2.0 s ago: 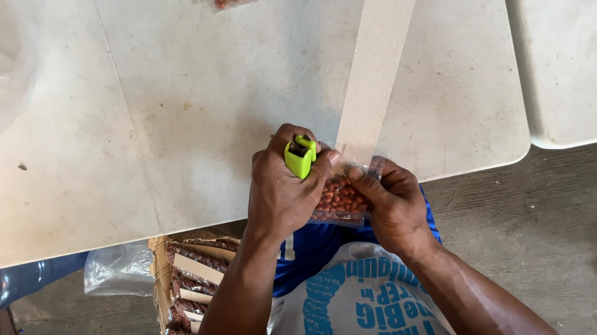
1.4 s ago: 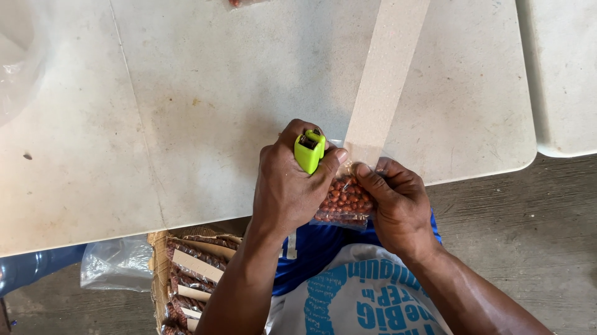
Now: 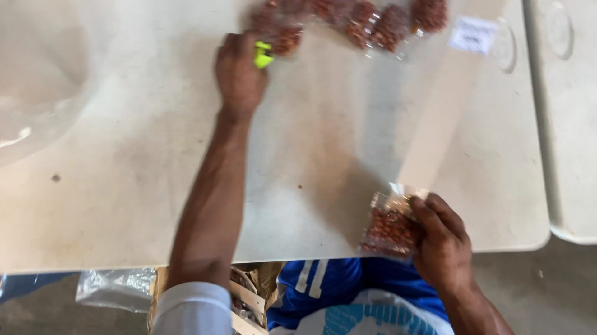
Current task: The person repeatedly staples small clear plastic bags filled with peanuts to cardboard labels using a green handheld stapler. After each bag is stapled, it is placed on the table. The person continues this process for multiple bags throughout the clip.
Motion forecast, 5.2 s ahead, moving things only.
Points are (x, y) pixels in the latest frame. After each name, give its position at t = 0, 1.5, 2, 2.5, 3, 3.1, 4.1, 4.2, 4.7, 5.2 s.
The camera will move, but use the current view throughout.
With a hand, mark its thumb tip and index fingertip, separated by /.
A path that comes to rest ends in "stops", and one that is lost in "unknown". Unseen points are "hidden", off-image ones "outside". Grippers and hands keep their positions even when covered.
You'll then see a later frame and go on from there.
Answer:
green handheld stapler: (263, 55) (329, 219) (301, 209) (356, 186) (346, 139) (289, 75) (300, 207) (319, 215) (304, 236) (323, 296)
cardboard strip with white label: (446, 107) (403, 154) (404, 149) (410, 149) (442, 117) (464, 116) (389, 150) (346, 165) (393, 143) (372, 150)
small clear bag of peanuts: (278, 35) (371, 251) (370, 247) (370, 253) (381, 217) (393, 215) (372, 250) (360, 266) (373, 254) hidden
small clear bag of peanuts: hidden hidden hidden hidden (276, 52) (276, 52) (315, 227) (317, 229) (330, 247) (377, 286)
left hand: (251, 62)/(254, 42) (358, 221)/(344, 218) (329, 192)/(324, 194) (398, 174)/(369, 185) (384, 125)/(370, 138) (302, 83)/(292, 65) (312, 221)/(300, 194) (319, 233)/(320, 209) (346, 260)/(336, 219) (334, 287)/(365, 275)
right hand: (416, 204)/(425, 221) (391, 224)/(382, 236) (392, 221)/(386, 237) (387, 228)/(380, 242) (407, 201)/(403, 217) (419, 201)/(419, 210) (385, 235)/(389, 245) (359, 244)/(362, 252) (384, 229)/(385, 238) (383, 223)/(378, 224)

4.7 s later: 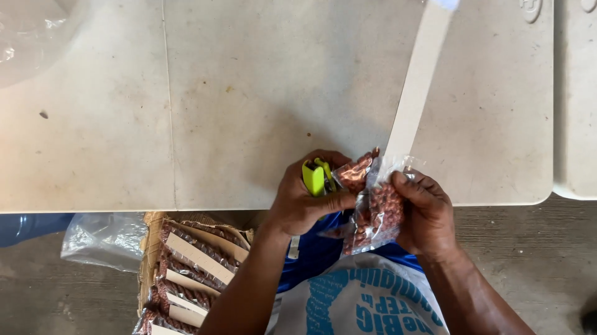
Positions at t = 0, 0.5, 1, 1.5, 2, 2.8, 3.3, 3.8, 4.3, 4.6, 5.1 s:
green handheld stapler: (317, 177) (340, 227) (366, 162) (350, 165) (305, 187) (377, 119) (353, 47) outside (315, 148) (278, 175) (324, 183)
cardboard strip with white label: (416, 88) (391, 98) (391, 103) (411, 104) (422, 102) (420, 102) (455, 83) (463, 92) (387, 87) (383, 116) (374, 116)
small clear bag of peanuts: (354, 173) (410, 198) (398, 197) (401, 197) (395, 193) (399, 202) (406, 166) (420, 159) (372, 173) (366, 220) hidden
small clear bag of peanuts: hidden hidden hidden hidden hidden hidden hidden outside (326, 65) (339, 175) (350, 210)
left hand: (360, 201)/(351, 162) (348, 223)/(387, 203) (385, 171)/(380, 133) (378, 165)/(362, 151) (302, 149)/(309, 162) (420, 101)/(386, 127) (383, 31)/(368, 38) outside (347, 167)/(341, 155) (324, 178)/(298, 162) (341, 177)/(342, 179)
right hand: (397, 178)/(397, 187) (394, 175)/(389, 174) (390, 183)/(382, 181) (388, 172)/(389, 184) (399, 169)/(399, 187) (394, 175)/(395, 198) (419, 154)/(433, 168) (436, 152)/(432, 151) (382, 161)/(378, 159) (373, 182)/(378, 191) (371, 187)/(366, 184)

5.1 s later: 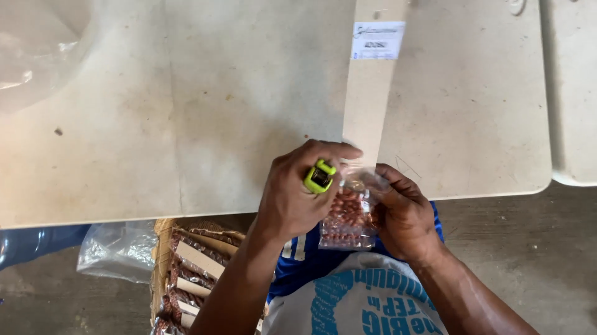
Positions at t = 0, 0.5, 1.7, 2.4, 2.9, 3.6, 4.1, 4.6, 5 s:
green handheld stapler: (320, 177) (340, 180) (323, 165) (312, 168) (320, 122) (333, 102) (350, 77) outside (255, 93)
cardboard strip with white label: (367, 112) (378, 109) (380, 110) (376, 109) (378, 116) (378, 108) (387, 86) (464, 54) (455, 55)
small clear bag of peanuts: (348, 203) (370, 188) (365, 193) (361, 189) (359, 191) (366, 185) (366, 162) (412, 124) (411, 126)
small clear bag of peanuts: hidden hidden hidden hidden hidden hidden hidden outside (292, 91)
left hand: (337, 171)/(336, 171) (359, 154)/(349, 159) (369, 157)/(340, 154) (342, 159)/(324, 160) (339, 88)/(336, 109) (361, 72)/(352, 115) (381, 52)/(368, 87) outside (271, 98)/(267, 96)
right hand: (369, 181)/(363, 178) (368, 162)/(361, 174) (369, 164)/(359, 170) (372, 165)/(369, 174) (372, 170)/(371, 182) (369, 158)/(361, 159) (376, 139)/(371, 146) (441, 103)/(431, 103) (442, 99)/(423, 101)

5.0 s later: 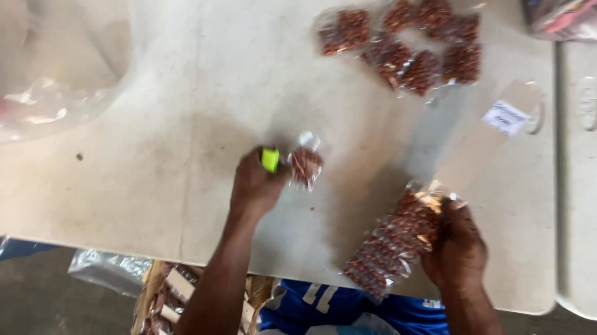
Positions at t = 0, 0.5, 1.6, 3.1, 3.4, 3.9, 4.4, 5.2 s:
green handheld stapler: (271, 160) (285, 159) (366, 255) (334, 250) (338, 240) (294, 229) (354, 219) (309, 260)
cardboard strip with white label: (468, 160) (471, 160) (418, 209) (411, 209) (414, 205) (419, 204) (409, 206) (400, 197)
small clear bag of peanuts: (306, 163) (294, 188) (394, 287) (372, 283) (373, 278) (378, 276) (372, 282) (374, 279)
left hand: (285, 168)/(282, 163) (293, 168)/(287, 160) (398, 261)/(381, 249) (373, 270)/(357, 246) (375, 251)/(358, 240) (261, 182)/(296, 199) (383, 206)/(373, 198) (344, 269)/(331, 234)
right hand: (450, 198)/(432, 195) (454, 198)/(446, 201) (408, 268)/(397, 263) (394, 255)/(385, 254) (396, 254)/(387, 251) (400, 249)/(396, 269) (391, 254)/(385, 266) (386, 253)/(378, 271)

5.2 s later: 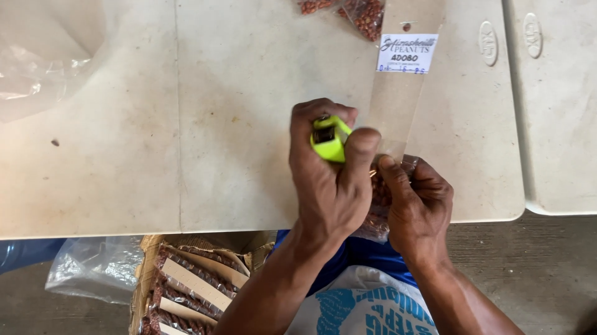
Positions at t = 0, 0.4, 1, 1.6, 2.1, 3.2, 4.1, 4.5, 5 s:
green handheld stapler: (330, 139) (298, 137) (316, 143) (316, 108) (316, 32) (392, 111) (296, 144) (269, 183) (359, 69)
cardboard strip with white label: (396, 107) (385, 113) (372, 125) (371, 122) (468, 70) (438, 77) (432, 87) (432, 85) (424, 92)
small clear bag of peanuts: (380, 189) (359, 187) (347, 196) (353, 189) (410, 132) hidden hidden hidden hidden
small clear bag of peanuts: hidden hidden hidden hidden outside (423, 138) (406, 160) (406, 160) (395, 168)
left hand: (365, 130)/(346, 116) (299, 119)/(303, 107) (298, 97)/(326, 124) (328, 78)/(348, 109) (344, 14)/(330, 24) (417, 120)/(400, 109) (312, 109)/(309, 121) (280, 162)/(283, 172) (406, 49)/(380, 58)
right hand: (388, 163)/(382, 182) (378, 169)/(371, 184) (365, 177)/(361, 195) (365, 168)/(358, 178) (432, 118)/(442, 130) (460, 122)/(413, 109) (418, 130)/(420, 155) (420, 130)/(423, 153) (415, 140)/(420, 164)

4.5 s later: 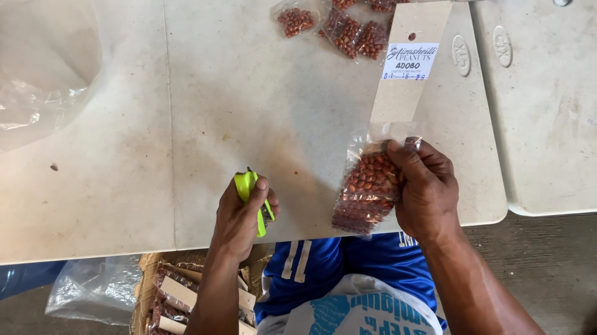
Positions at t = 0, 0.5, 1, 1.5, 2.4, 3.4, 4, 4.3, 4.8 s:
green handheld stapler: (254, 198) (316, 94) (325, 89) (339, 54) (282, 69) (331, 124) (313, 117) (277, 137) (273, 88)
cardboard strip with white label: (397, 100) (389, 108) (381, 111) (394, 88) (436, 61) (381, 97) (377, 95) (389, 92) (388, 91)
small clear bag of peanuts: (374, 172) (364, 180) (365, 178) (370, 155) (404, 105) hidden hidden hidden hidden
small clear bag of peanuts: (295, 20) (295, 20) (295, 20) (295, 20) (319, 85) (362, 152) (360, 149) (368, 144) (368, 147)
left hand: (264, 178)/(268, 187) (349, 78)/(339, 81) (356, 58)/(360, 88) (365, 29)/(377, 64) (311, 91)/(300, 64) (363, 123)/(349, 111) (358, 117)/(335, 105) (263, 107)/(277, 105) (293, 74)/(291, 61)
right hand: (390, 142)/(394, 164) (385, 152)/(391, 175) (374, 152)/(373, 179) (384, 125)/(380, 139) (431, 90)/(430, 99) (374, 137)/(374, 138) (379, 130)/(375, 131) (389, 123)/(385, 128) (388, 121)/(389, 129)

